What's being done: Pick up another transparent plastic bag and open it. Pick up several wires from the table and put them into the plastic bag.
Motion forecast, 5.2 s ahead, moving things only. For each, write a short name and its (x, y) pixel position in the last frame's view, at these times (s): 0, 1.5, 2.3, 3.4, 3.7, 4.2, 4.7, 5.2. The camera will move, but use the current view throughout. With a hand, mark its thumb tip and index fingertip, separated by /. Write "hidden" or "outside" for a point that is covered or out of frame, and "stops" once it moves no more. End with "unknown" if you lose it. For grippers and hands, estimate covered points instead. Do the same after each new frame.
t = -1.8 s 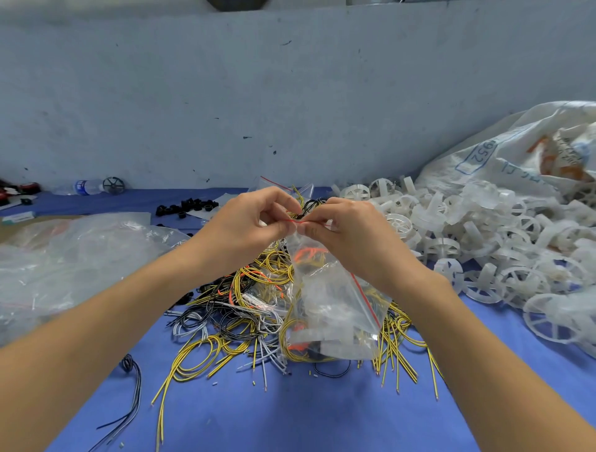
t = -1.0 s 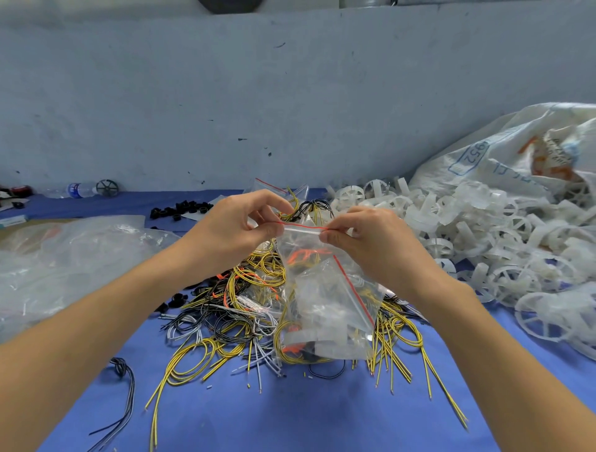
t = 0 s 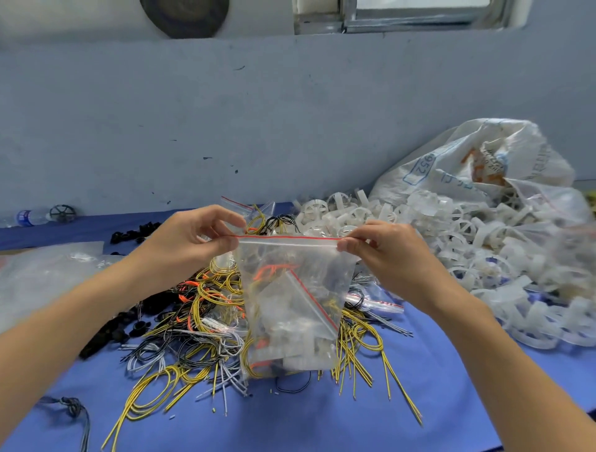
clear zip bag filled with parts: (292, 306) (583, 241) hidden hidden hidden hidden hidden (526, 211)
clear zip bag with red seal: hidden hidden hidden (33, 305) (22, 303) (138, 218) (288, 238) (306, 304)
left hand: (238, 241)/(248, 226) (571, 212)/(585, 212) (162, 253)/(172, 252) (77, 332)/(73, 316) (23, 270)/(42, 280) (101, 236)/(102, 234) (244, 198)/(255, 201) (241, 285)/(247, 278)
right hand: (339, 239)/(340, 244) (588, 221)/(595, 238) (169, 243)/(181, 253) (109, 298)/(107, 289) (101, 274)/(110, 264) (188, 202)/(181, 207) (316, 167)/(310, 175) (349, 278)/(349, 292)

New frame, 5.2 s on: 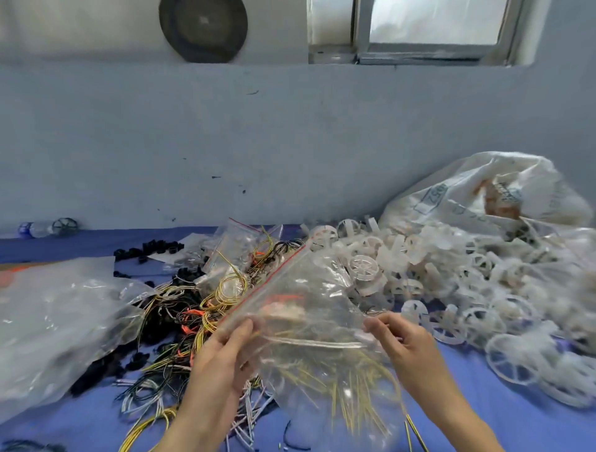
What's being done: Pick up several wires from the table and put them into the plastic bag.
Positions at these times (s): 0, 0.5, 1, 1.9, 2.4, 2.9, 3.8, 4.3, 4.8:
clear zip bag with red seal: (321, 349) (334, 374) (327, 346) (365, 359) (368, 362) (368, 360) (369, 355) (375, 348) (409, 335)
left hand: (252, 325)/(258, 316) (262, 332)/(272, 350) (265, 328)/(277, 347) (302, 350)/(300, 336) (303, 353)/(292, 323) (310, 376)/(301, 317) (293, 350)/(295, 326) (221, 324)/(231, 308) (334, 297)/(338, 289)
right hand: (369, 322)/(367, 336) (377, 298)/(373, 316) (389, 324)/(386, 350) (295, 351)/(297, 331) (309, 341)/(303, 336) (312, 339)/(310, 341) (311, 345)/(306, 335) (326, 328)/(322, 318) (384, 317)/(386, 303)

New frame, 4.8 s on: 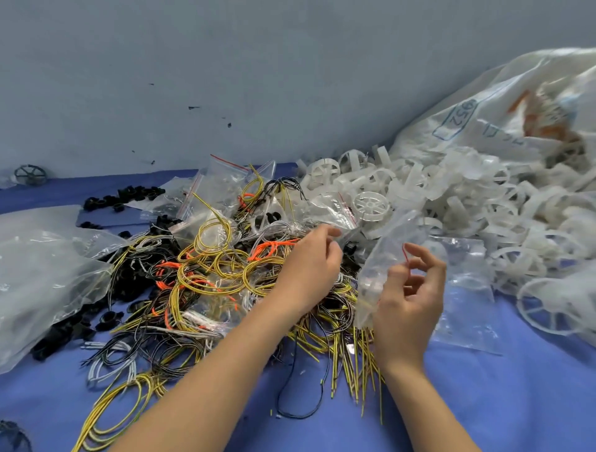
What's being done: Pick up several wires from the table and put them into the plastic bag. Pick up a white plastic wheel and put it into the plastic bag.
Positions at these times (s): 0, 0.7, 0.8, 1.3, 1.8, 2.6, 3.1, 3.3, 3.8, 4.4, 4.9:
clear zip bag with red seal: (433, 284) (441, 283) (436, 280) (390, 282) (368, 271) (390, 301) (399, 321) (406, 321) (413, 301) (442, 296) (418, 323)
white plastic wheel: hidden (339, 206) (315, 210) (262, 273) (304, 292) (361, 296) (409, 299) (421, 311) hidden hidden (441, 310)
white spoked plastic wheel: (433, 262) (433, 262) (433, 262) (433, 262) (433, 262) (433, 262) (433, 262) (433, 262) (433, 262) (417, 262) (262, 254)
left hand: (336, 241)/(341, 231) (355, 207)/(353, 205) (310, 207)/(309, 199) (249, 270)/(268, 263) (293, 294)/(296, 282) unknown
right hand: (400, 263)/(404, 246) (390, 266)/(394, 250) (377, 268)/(383, 253) (323, 294)/(319, 275) (329, 282)/(321, 271) (294, 297)/(279, 276) (324, 300)/(313, 273) (361, 276)/(357, 251) (439, 281)/(431, 264) (465, 292)/(460, 271) (332, 299)/(327, 285)

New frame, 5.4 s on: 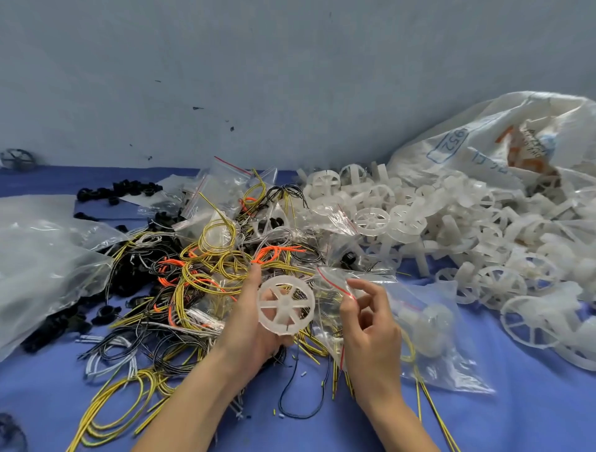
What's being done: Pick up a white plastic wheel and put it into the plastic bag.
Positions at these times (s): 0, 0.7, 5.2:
clear zip bag with red seal: (410, 331) (418, 330) (383, 320)
white plastic wheel: (431, 329) (434, 330) (400, 320)
white spoked plastic wheel: (285, 305) hidden (413, 351)
left hand: (262, 263)/(301, 289) (325, 319)/(335, 310) (347, 255)/(375, 247)
right hand: (346, 299)/(344, 288) (343, 296)/(337, 282) (305, 290)/(304, 262)

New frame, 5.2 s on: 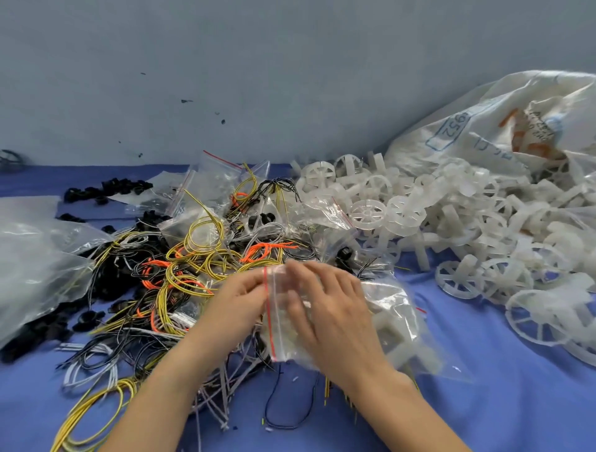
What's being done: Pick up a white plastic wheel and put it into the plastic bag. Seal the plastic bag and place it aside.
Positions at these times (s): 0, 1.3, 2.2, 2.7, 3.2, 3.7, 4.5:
clear zip bag with red seal: (377, 322) (367, 328) stops
coiled yellow wire bundle: (258, 267) (253, 252) (264, 256) (279, 254) (268, 244) (273, 257) (269, 264)
left hand: (338, 252)/(367, 243) (237, 256)/(236, 240) (234, 257)/(240, 264) (244, 266)/(251, 257) (215, 247)/(234, 255) (232, 253)/(247, 243) (232, 253)/(243, 258)
right hand: (293, 290)/(293, 261) (274, 254)/(280, 226) (299, 263)/(286, 254) (321, 259)/(307, 238) (315, 248)/(305, 245) (302, 246)/(292, 235) (296, 248)/(288, 235)

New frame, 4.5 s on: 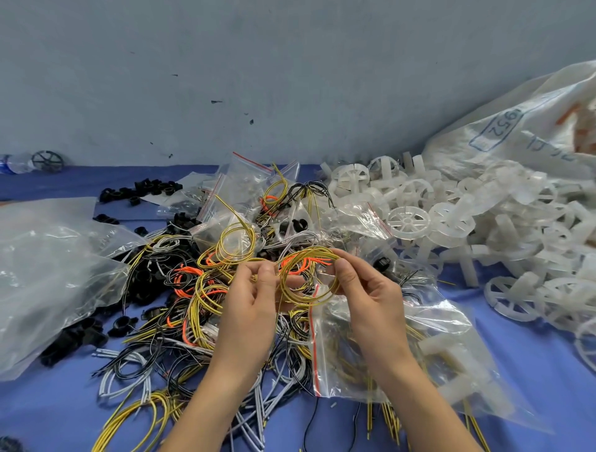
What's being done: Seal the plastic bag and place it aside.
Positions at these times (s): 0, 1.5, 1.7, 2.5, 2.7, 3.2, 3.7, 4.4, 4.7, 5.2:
clear zip bag with red seal: (414, 354) (418, 359) (426, 356) (435, 382) (431, 380) (409, 362) (404, 352) stops
white plastic wheel: (444, 347) (463, 366) (474, 373) hidden hidden hidden hidden hidden hidden hidden
white spoked plastic wheel: (468, 386) (478, 398) (487, 406) (512, 433) (504, 428) (481, 399) hidden hidden hidden hidden
coiled yellow wire bundle: (306, 276) (233, 317) (243, 325) (403, 353) (411, 357) (409, 353) (400, 340) stops
coiled black wire bundle: (307, 192) (307, 192) (307, 192) (307, 192) (307, 192) (307, 192) (316, 188) (291, 195) (275, 233) (293, 266)
left hand: (269, 263)/(280, 268) (197, 314)/(221, 329) (210, 317)/(233, 329) (358, 347)/(374, 390) (340, 350)/(349, 380) (293, 316)/(319, 324) (304, 190)/(315, 185) (287, 183)/(292, 199) (274, 231)/(267, 218) (290, 276)/(289, 251)
right hand: (338, 261)/(329, 246) (314, 333)/(327, 319) (342, 319)/(347, 329) (313, 362)/(324, 358) (311, 358)/(320, 355) (315, 266)/(318, 288) (321, 265)/(318, 283) (328, 264)/(325, 283) (328, 258)/(317, 273) (301, 275)/(295, 267)

